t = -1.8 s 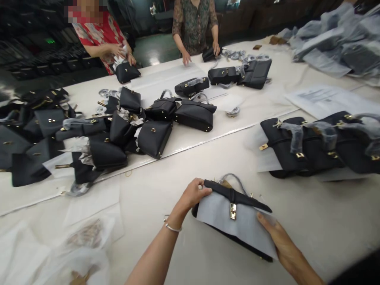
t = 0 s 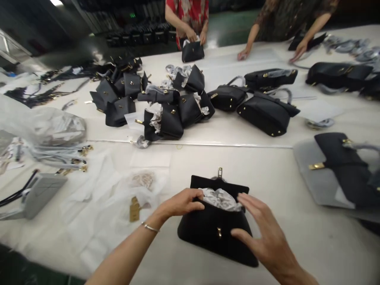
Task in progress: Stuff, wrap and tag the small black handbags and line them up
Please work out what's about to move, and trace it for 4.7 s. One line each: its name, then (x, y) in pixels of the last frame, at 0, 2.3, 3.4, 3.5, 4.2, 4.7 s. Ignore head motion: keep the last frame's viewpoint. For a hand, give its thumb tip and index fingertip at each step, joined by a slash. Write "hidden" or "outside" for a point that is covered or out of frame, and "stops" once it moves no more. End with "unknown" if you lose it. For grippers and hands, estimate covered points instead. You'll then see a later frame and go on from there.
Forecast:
small black handbag: (218, 222) (218, 227) (212, 241) (214, 240) (215, 245) (213, 244)
white translucent wrapping sheet: hidden (68, 198) outside (222, 274) (219, 265) (214, 257)
left hand: (202, 209)/(198, 206) (82, 192)/(88, 191) (212, 263)/(213, 250) (212, 247)/(208, 244) (213, 248)/(218, 241) (204, 282)/(219, 269)
right hand: (236, 231)/(241, 204) (210, 242)/(209, 222) (230, 270)/(234, 275) (230, 261)/(235, 263) (228, 237)/(225, 223) (227, 267)/(222, 260)

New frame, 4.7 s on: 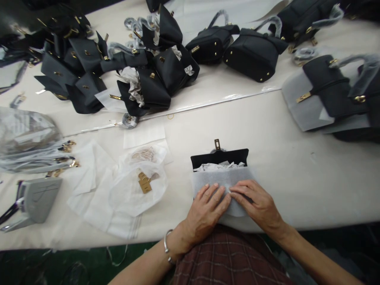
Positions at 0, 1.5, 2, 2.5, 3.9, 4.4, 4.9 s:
small black handbag: (221, 184) (219, 179) (222, 182) (225, 179) (230, 183) (230, 187) (231, 187)
white translucent wrapping sheet: (224, 191) (219, 185) (225, 187) (231, 185) (231, 188) (232, 191) (232, 193)
left hand: (220, 209)/(230, 197) (231, 203)/(230, 187) (229, 203)/(227, 178) (229, 200)/(228, 176) (232, 201)/(216, 178) (230, 202)/(228, 192) (229, 201)/(227, 191)
right hand: (236, 193)/(231, 190) (232, 184)/(227, 178) (237, 172)/(232, 164) (214, 149)/(220, 152) (238, 183)/(236, 180) (236, 193)/(232, 192) (232, 198)/(228, 195)

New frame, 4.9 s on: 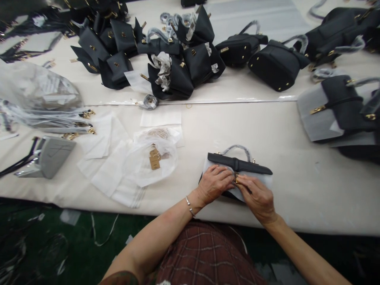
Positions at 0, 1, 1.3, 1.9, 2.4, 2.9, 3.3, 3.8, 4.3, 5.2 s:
small black handbag: (237, 176) (235, 176) (235, 175) (234, 176) (245, 168) (245, 154) (244, 142) stops
white translucent wrapping sheet: (236, 184) (235, 183) (236, 183) (237, 184) (242, 178) (238, 164) (235, 154) (235, 154) (235, 154) hidden
brown paper hang tag: hidden hidden hidden hidden hidden (154, 157) (148, 154) (210, 198) (219, 193) (245, 163)
left hand: (235, 186)/(234, 178) (230, 189)/(235, 185) (231, 194)/(233, 187) (226, 181)/(230, 172) (222, 155)/(214, 140) (152, 163)/(152, 155) (151, 162)/(149, 164) (224, 190)/(221, 179) (225, 181)/(227, 179) (234, 124)/(246, 120)
right hand: (239, 183)/(236, 179) (239, 177)/(238, 179) (238, 177)/(238, 181) (247, 168)/(244, 167) (255, 147)/(255, 151) unknown

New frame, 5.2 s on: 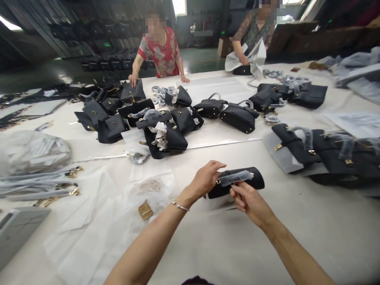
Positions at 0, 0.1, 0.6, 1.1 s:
brown paper hang tag: (237, 213) (239, 209) (239, 208) (224, 197)
left hand: (219, 173)/(228, 169) (225, 174)/(235, 172) (220, 174)/(221, 177) (221, 193)/(220, 194)

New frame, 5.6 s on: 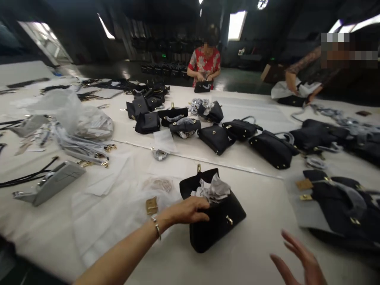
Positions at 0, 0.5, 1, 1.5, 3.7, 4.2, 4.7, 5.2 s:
small black handbag: (213, 210) (211, 250) (218, 271) (224, 271) (218, 268) (222, 260) (222, 263) (221, 266)
left hand: (209, 217)/(202, 213) outside/(220, 257) (212, 248)/(214, 240) (218, 257)/(213, 266) outside/(214, 280) outside/(226, 276) (210, 244)/(212, 239) outside/(231, 283)
right hand: (265, 255)/(275, 229) outside/(219, 261) (217, 250)/(216, 244) (221, 258)/(227, 274) (254, 247)/(235, 241) (243, 276)/(242, 271) (240, 250)/(243, 258) (241, 251)/(243, 247)

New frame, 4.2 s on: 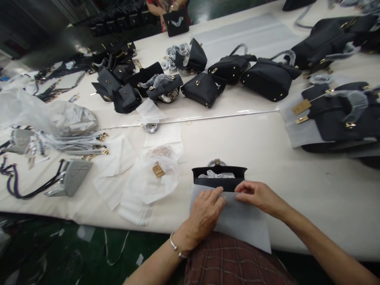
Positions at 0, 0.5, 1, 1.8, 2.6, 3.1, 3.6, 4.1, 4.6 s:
small black handbag: (220, 190) (221, 192) (220, 194) (218, 189) (220, 190) (220, 191) (218, 187) (217, 194) (223, 199)
white translucent wrapping sheet: (233, 215) (230, 204) (231, 202) (219, 193) (221, 195) (221, 196) (226, 195) (222, 200) (225, 208)
left hand: (222, 206)/(224, 198) (210, 183)/(210, 179) (224, 206)/(228, 201) (217, 206)/(223, 201) (217, 208)/(223, 203) (219, 206)/(223, 202) (221, 209)/(225, 203) (221, 213)/(222, 201) (222, 212)/(220, 205)
right hand: (236, 195)/(237, 192) (234, 180)/(238, 184) (235, 181)/(238, 177) (224, 205)/(217, 192) (227, 199)/(224, 198) (226, 199)/(225, 201) (228, 169)/(225, 163) (222, 183)/(218, 182) (227, 211)/(220, 205)

